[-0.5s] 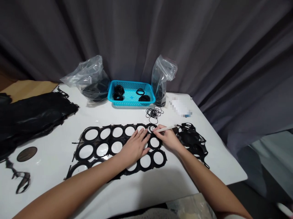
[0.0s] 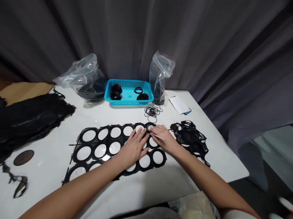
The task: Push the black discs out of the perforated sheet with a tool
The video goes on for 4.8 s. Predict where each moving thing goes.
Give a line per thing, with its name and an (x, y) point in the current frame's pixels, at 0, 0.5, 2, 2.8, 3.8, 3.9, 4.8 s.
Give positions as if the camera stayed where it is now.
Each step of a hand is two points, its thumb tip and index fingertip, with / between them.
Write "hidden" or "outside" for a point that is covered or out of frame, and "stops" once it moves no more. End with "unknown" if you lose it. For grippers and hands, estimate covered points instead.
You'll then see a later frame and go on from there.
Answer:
white pen-shaped tool: (157, 136) (178, 121) (164, 144) (179, 161) (174, 168) (170, 176) (180, 152)
left hand: (148, 147)/(150, 134) (149, 150)/(151, 137) (149, 160)/(153, 149) (150, 178)/(158, 166) (150, 178)/(158, 166) (150, 177)/(159, 166) (156, 163)/(155, 140)
right hand: (151, 136)/(148, 136) (169, 122)/(172, 126) (163, 140)/(159, 139) (169, 157)/(169, 160) (161, 166)/(163, 171) (160, 169)/(158, 170) (162, 162)/(169, 160)

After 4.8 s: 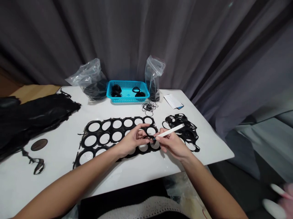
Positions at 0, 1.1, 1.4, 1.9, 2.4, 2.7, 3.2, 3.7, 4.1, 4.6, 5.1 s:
white pen-shaped tool: (170, 131) (157, 147) (157, 150) (170, 126) (160, 122) (152, 132) (150, 141) (152, 137) (153, 137) (152, 133) (149, 146)
bunch of thin black rubber rings: (152, 141) hidden hidden hidden hidden hidden hidden hidden (140, 133) stops
left hand: (151, 141)/(151, 126) (138, 164)/(142, 154) (137, 163)/(142, 154) (135, 164)/(142, 155) (139, 153)/(141, 140) stops
right hand: (155, 138)/(161, 139) (146, 151)/(149, 154) (146, 151)/(149, 155) (165, 124)/(165, 128) (148, 126)/(154, 127) (142, 136)/(146, 139) (142, 140)/(142, 143) (142, 138)/(145, 141) (142, 138)/(144, 142) (142, 137)/(145, 140) (143, 142)/(140, 143)

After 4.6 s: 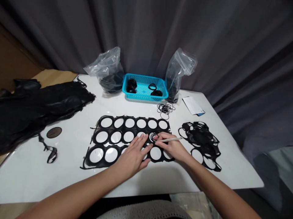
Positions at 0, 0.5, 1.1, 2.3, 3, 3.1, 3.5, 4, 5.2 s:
white pen-shaped tool: (168, 140) (162, 152) (193, 121) (159, 145) (189, 137) (187, 125) (173, 115) (168, 117) (161, 127)
bunch of thin black rubber rings: (154, 137) (153, 137) (181, 119) (134, 155) hidden hidden hidden hidden hidden
left hand: (148, 159)/(154, 145) (147, 158)/(153, 144) (147, 159)/(153, 146) (129, 151)/(132, 130) (105, 124)/(106, 120) (104, 117)/(103, 114) (110, 116)/(106, 117) (124, 123)/(125, 121) (134, 147)/(136, 132)
right hand: (156, 142)/(159, 146) (156, 147)/(152, 147) (185, 117)/(187, 122) (145, 157)/(151, 153) (175, 136)/(177, 135) (174, 124)/(174, 122) (159, 118)/(163, 118) (157, 121)/(157, 122) (148, 131)/(150, 134)

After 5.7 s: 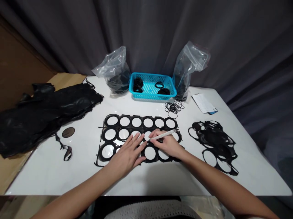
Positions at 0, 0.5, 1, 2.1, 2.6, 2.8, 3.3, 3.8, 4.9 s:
white pen-shaped tool: (163, 135) (159, 143) (160, 138) (176, 134) (168, 158) (166, 160) (162, 167) (166, 160) (170, 139)
bunch of thin black rubber rings: hidden (158, 133) (159, 130) (161, 140) (158, 151) (160, 149) (160, 151) (160, 148) (156, 151)
left hand: (146, 157)/(148, 142) (145, 157)/(147, 143) (144, 156)/(148, 143) (147, 174)/(150, 162) (149, 178)/(150, 164) (148, 178)/(150, 163) (147, 176)/(150, 163) (146, 177)/(150, 163) (157, 176)/(161, 162)
right hand: (152, 139)/(154, 143) (151, 143)/(148, 144) (151, 140)/(151, 142) (162, 138)/(167, 139) (154, 160)/(155, 164) (154, 160)/(153, 163) (154, 163)/(149, 161) (153, 161)/(153, 164) (157, 148)/(162, 147)

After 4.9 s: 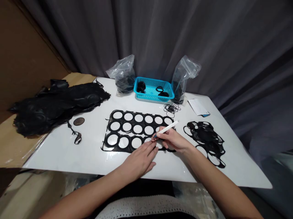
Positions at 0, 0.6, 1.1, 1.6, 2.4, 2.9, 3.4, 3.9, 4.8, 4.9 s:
white pen-shaped tool: (167, 128) (139, 113) (133, 107) (133, 112) (140, 117) (167, 116) (184, 134) (179, 146) (150, 142) (150, 143)
bunch of thin black rubber rings: (154, 138) (138, 125) (133, 121) (124, 120) (131, 123) (150, 130) (171, 137) (175, 147) (147, 136) (146, 136)
left hand: (154, 163)/(158, 151) (152, 165)/(159, 150) (152, 166)/(158, 151) (134, 146)/(137, 136) (120, 138)/(120, 127) (117, 137)/(119, 124) (118, 128)/(123, 120) (146, 163)/(153, 148) (135, 165)/(137, 153) (135, 165)/(137, 153)
right hand: (156, 135)/(160, 136) (135, 126)/(137, 123) (133, 122)/(134, 119) (126, 118)/(129, 116) (133, 118)/(133, 114) (160, 115)/(162, 111) (172, 136)/(174, 139) (168, 148)/(169, 152) (139, 148)/(140, 150) (140, 148)/(140, 150)

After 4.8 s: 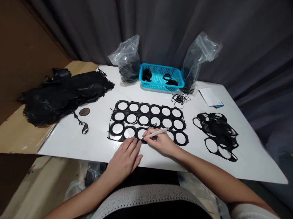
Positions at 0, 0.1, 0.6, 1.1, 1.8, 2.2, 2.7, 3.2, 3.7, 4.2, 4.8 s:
white pen-shaped tool: (156, 133) (156, 134) (161, 120) (144, 127) (139, 152) (149, 104) (127, 129) (128, 142) (125, 153) (158, 102) (156, 134)
bunch of thin black rubber rings: (153, 127) (152, 126) (146, 126) (140, 125) (131, 136) (139, 111) (119, 129) (117, 131) (117, 131) (147, 102) (142, 144)
left hand: (141, 154)/(143, 143) (141, 154)/(143, 143) (140, 154)/(142, 143) (128, 154)/(129, 143) (127, 155)/(129, 144) (125, 155)/(127, 144) (119, 153)/(118, 140) (119, 152)/(118, 139) (118, 152)/(118, 140) (116, 150)/(116, 140) (144, 157)/(146, 126)
right hand: (145, 139)/(145, 141) (146, 138)/(146, 140) (158, 118)/(155, 118) (133, 133)/(138, 135) (131, 145)/(130, 148) (139, 109)/(142, 111) (118, 135)/(121, 138) (118, 141)/(119, 144) (119, 144)/(116, 145) (146, 103)/(152, 107) (145, 146)/(152, 144)

